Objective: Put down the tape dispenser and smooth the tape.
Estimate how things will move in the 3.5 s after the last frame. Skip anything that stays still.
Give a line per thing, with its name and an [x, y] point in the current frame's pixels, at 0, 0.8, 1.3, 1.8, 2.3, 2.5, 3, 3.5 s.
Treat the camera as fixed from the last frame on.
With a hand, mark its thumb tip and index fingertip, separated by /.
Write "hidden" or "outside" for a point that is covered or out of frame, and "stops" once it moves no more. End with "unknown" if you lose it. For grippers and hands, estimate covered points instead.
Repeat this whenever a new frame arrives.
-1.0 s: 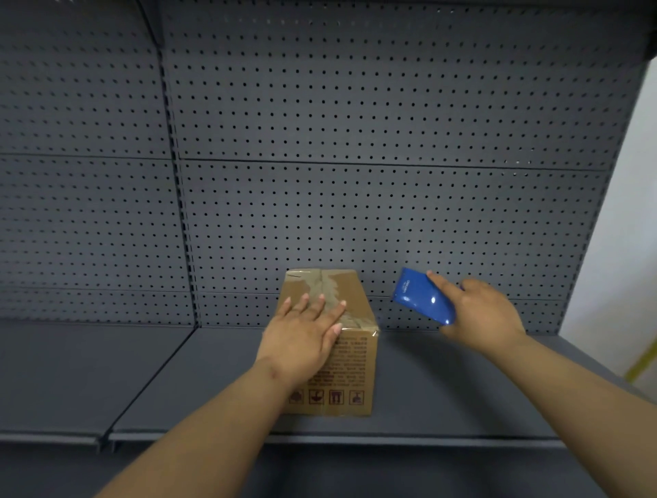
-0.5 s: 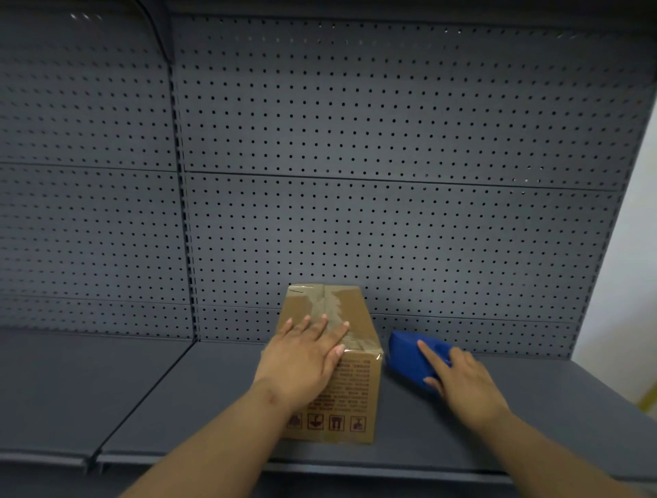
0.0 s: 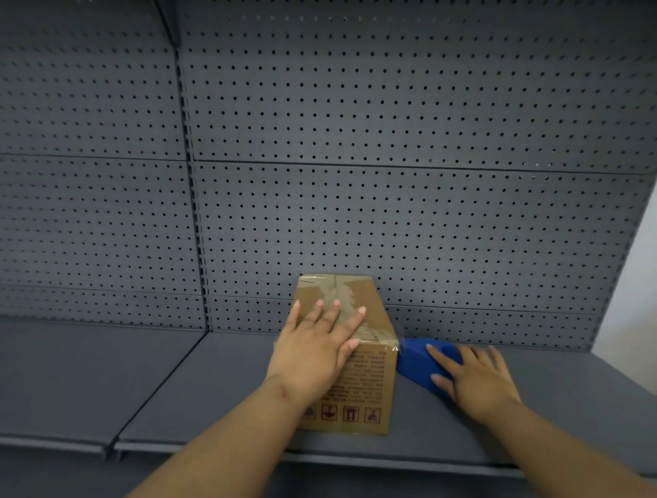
blue tape dispenser: [433, 367] [448, 373] stops
brown cardboard box: [344, 354] [340, 355] [340, 355] [339, 355] [307, 364] [311, 363] [339, 364] [303, 350]
left hand: [358, 333]/[363, 299] [332, 323]/[298, 300] [337, 331]/[311, 299] [330, 325]/[311, 291] [315, 311]/[264, 307] [325, 318]/[254, 318] [285, 329]/[258, 307] [225, 284]/[253, 297]
right hand: [434, 363]/[432, 336] [376, 322]/[390, 306] [379, 323]/[399, 306] [378, 320]/[405, 304] [353, 316]/[373, 309] [407, 297]/[406, 292] [404, 283]/[409, 278] [379, 297]/[382, 299]

